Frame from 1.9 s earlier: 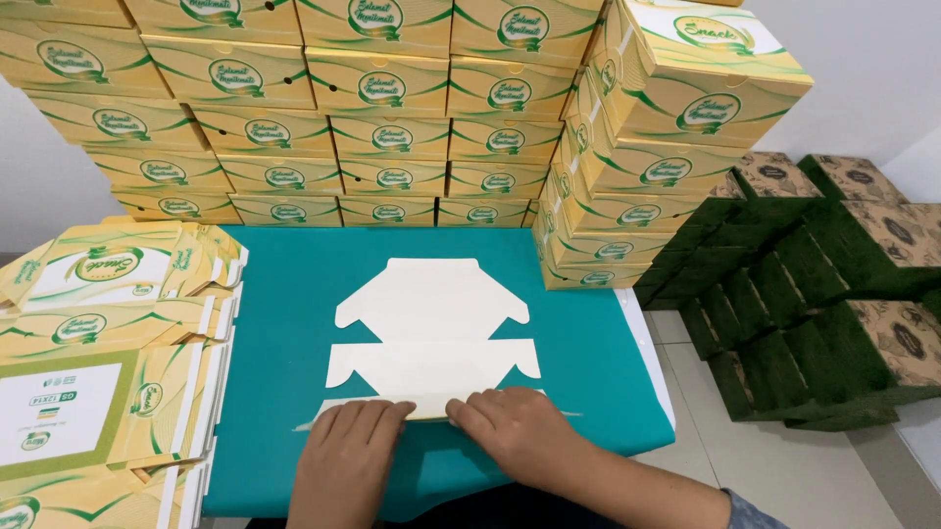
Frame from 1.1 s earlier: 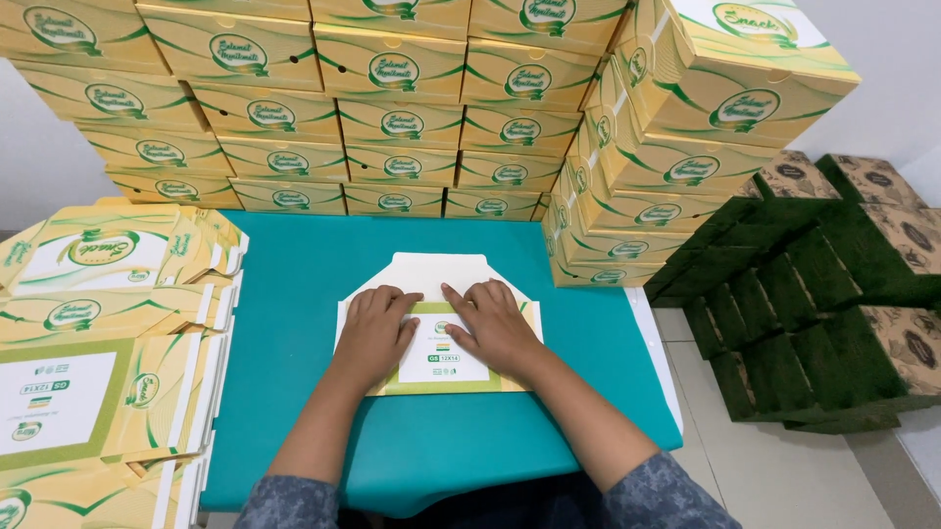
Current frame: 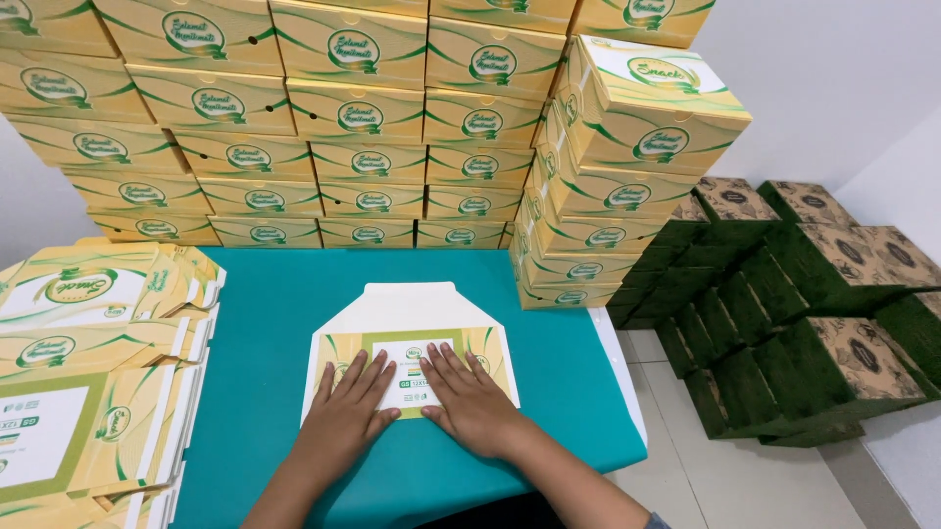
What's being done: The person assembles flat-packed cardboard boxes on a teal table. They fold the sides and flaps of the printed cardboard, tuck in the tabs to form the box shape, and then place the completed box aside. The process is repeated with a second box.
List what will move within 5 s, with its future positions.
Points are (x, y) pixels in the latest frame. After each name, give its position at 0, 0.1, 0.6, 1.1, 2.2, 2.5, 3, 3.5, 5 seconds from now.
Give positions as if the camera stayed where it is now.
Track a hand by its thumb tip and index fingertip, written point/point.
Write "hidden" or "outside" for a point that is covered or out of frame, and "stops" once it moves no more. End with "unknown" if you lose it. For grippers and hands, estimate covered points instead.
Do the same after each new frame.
yellow and white cardboard snack box blank: (410, 354) (410, 355) (409, 355) (412, 354) (409, 378) (410, 391) (420, 359) stops
left hand: (399, 413)/(395, 363) (395, 414)/(389, 367) (396, 414)/(386, 367) (385, 409)/(388, 367) (337, 447)/(301, 407) (341, 463)/(323, 422) (419, 446)/(406, 414) (457, 485)/(435, 421) (410, 472)/(398, 427)
right hand: (422, 410)/(421, 359) (429, 411)/(430, 360) (424, 457)/(430, 400) (403, 464)/(402, 400) (510, 427)/(498, 393) (531, 401)/(518, 382) (516, 357)/(504, 350) (484, 401)/(480, 367) (405, 484)/(404, 419)

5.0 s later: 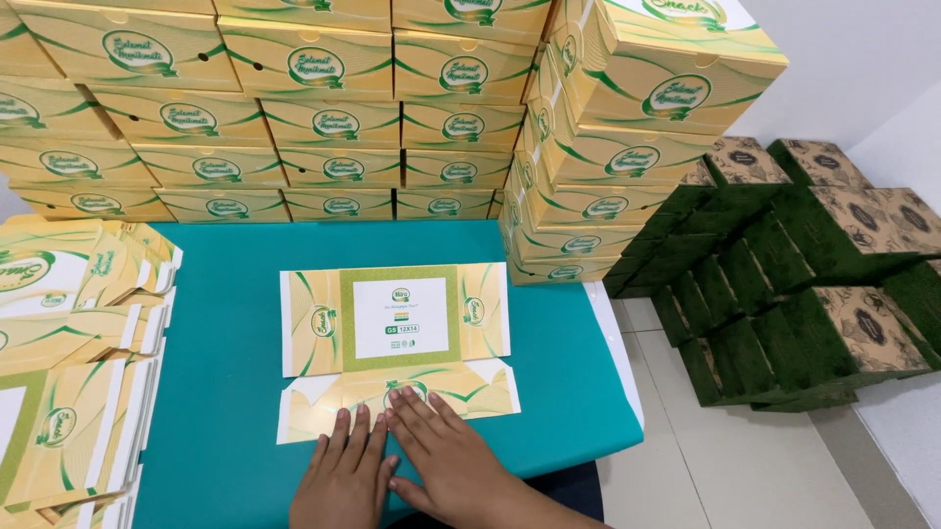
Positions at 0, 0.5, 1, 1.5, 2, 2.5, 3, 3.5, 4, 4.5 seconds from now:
yellow and white cardboard snack box blank: (397, 347) (400, 349) (399, 342) (401, 387) (414, 380) (378, 374) (378, 372) (384, 370) (394, 369) (391, 368)
left hand: (397, 460)/(382, 415) (417, 491)/(380, 416) (421, 491)/(381, 419) outside/(288, 474) (319, 513)/(224, 447) (192, 499)/(222, 451) (214, 487)/(220, 450) (239, 426)/(227, 419) (242, 426)/(240, 420) (259, 438)/(262, 401)
right hand: (387, 480)/(386, 410) (480, 468)/(463, 414) (489, 315)/(482, 309) (450, 482)/(428, 439) (371, 500)/(346, 448) (351, 497)/(335, 443) (353, 488)/(336, 443) (294, 479)/(275, 440) (267, 500)/(256, 448) outside/(266, 460)

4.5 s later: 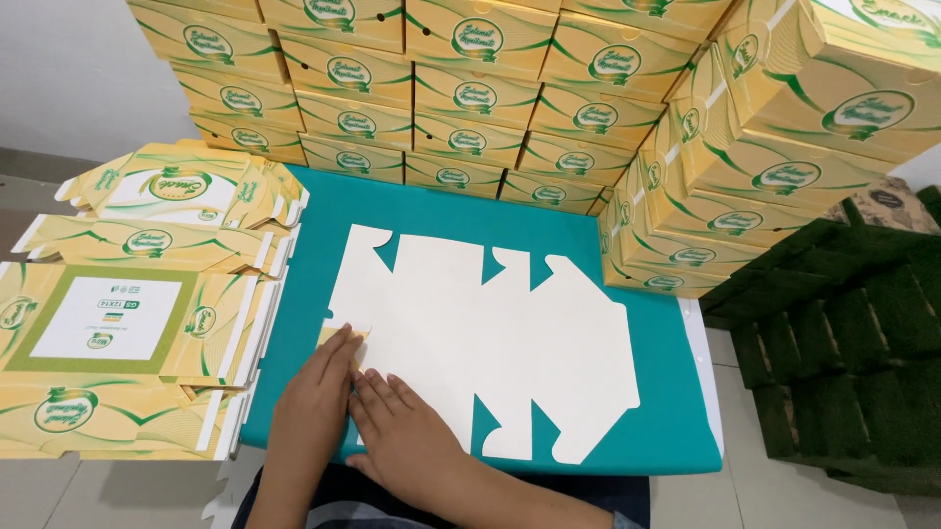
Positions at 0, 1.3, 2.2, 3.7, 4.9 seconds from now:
left hand: (347, 374)/(355, 341) (379, 370)/(365, 337) (379, 368)/(364, 338) (485, 414)/(489, 358) (499, 424)/(501, 368)
right hand: (349, 461)/(350, 395) (463, 362)/(464, 318) (444, 438)/(449, 373) (521, 374)/(533, 333) (517, 442)/(515, 389)

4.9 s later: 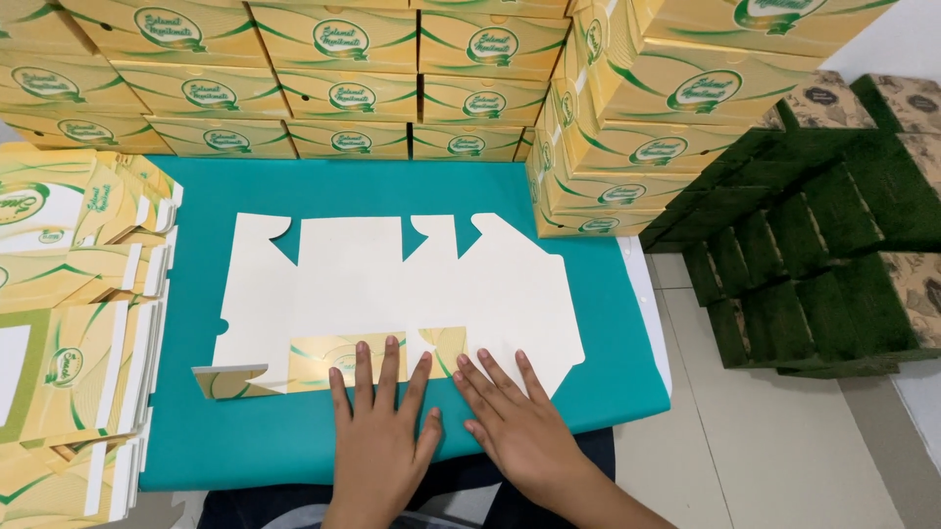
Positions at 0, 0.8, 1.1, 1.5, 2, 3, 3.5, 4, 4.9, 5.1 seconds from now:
yellow and white cardboard snack box blank: (394, 306) (396, 307) (395, 307) (393, 305) (392, 303) (405, 316) (412, 304) stops
left hand: (438, 410)/(430, 351) (485, 411)/(471, 343) (487, 413)/(471, 344) (492, 418)/(491, 351) (491, 414)/(491, 353) (414, 430)/(395, 406) (380, 398)/(374, 382) (353, 445)/(366, 420) (365, 451)/(375, 429) (439, 464)/(441, 433)
right hand: (462, 423)/(450, 370) (510, 447)/(496, 377) (525, 392)/(516, 357) (514, 358)/(528, 304) (483, 395)/(478, 339) (444, 522)/(426, 484) (409, 465)/(417, 461) (390, 457)/(372, 435) (448, 470)/(436, 419) (458, 461)/(437, 419)

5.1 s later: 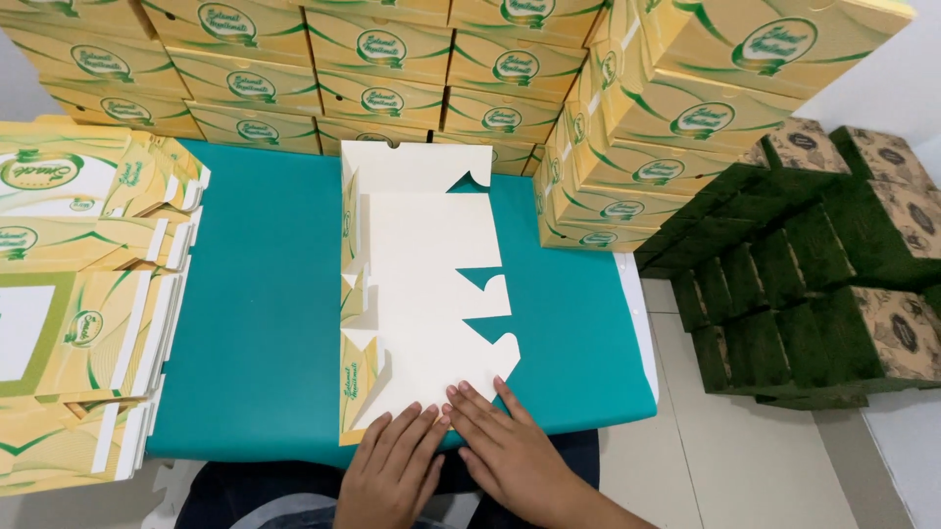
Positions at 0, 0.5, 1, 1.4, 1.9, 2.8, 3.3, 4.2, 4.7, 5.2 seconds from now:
yellow and white cardboard snack box blank: (423, 291) (399, 334) (428, 362) (445, 352) (443, 351) (445, 351) (443, 348) (439, 345) stops
left hand: (438, 452)/(443, 421) (329, 504)/(346, 480) (252, 426)/(235, 371) (273, 403)/(276, 363) (280, 388)/(266, 381) (274, 387)/(271, 381) (275, 388)/(270, 380) (368, 416)/(383, 380) stops
right hand: (457, 450)/(440, 407) (443, 475)/(414, 411) (343, 449)/(337, 423) (335, 390)/(344, 381) (310, 402)/(305, 351) (277, 453)/(288, 373) (343, 464)/(339, 388) (402, 370)/(415, 314) (384, 439)/(387, 373) (444, 453)/(427, 398)

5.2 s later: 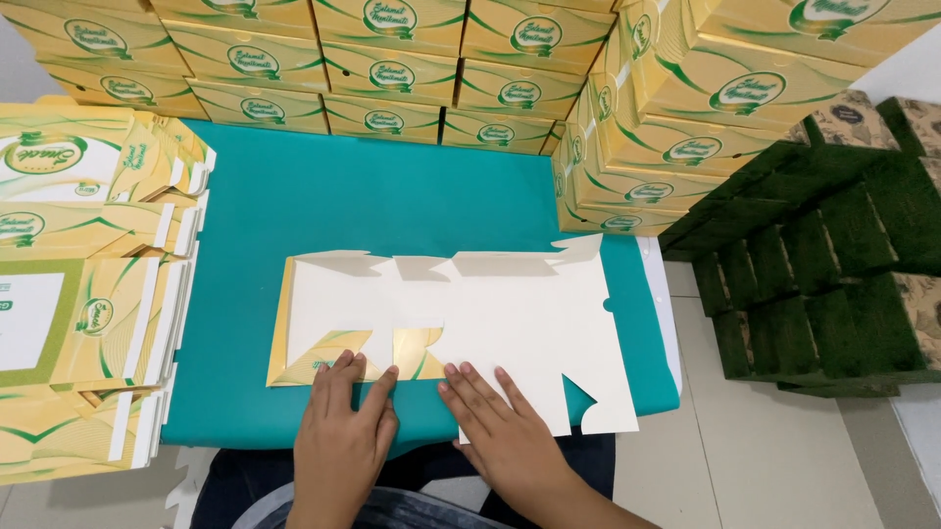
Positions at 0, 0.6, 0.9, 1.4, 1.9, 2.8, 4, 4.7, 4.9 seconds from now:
yellow and white cardboard snack box blank: (451, 329) (445, 315) (442, 317) stops
left hand: (384, 400)/(393, 370) (460, 414)/(456, 368) (480, 422)/(467, 361) (475, 421)/(464, 365) (488, 417)/(475, 360) (580, 426)/(561, 358) (573, 430)/(562, 364) (560, 427)/(550, 364) (535, 380)/(539, 366)
right hand: (458, 440)/(441, 385) (527, 363)/(524, 333) (519, 346)/(526, 301) (482, 400)/(466, 354) (545, 410)/(536, 363) (627, 418)/(601, 370) (587, 357)/(586, 318) (591, 390)/(619, 339) (600, 377)/(618, 335)

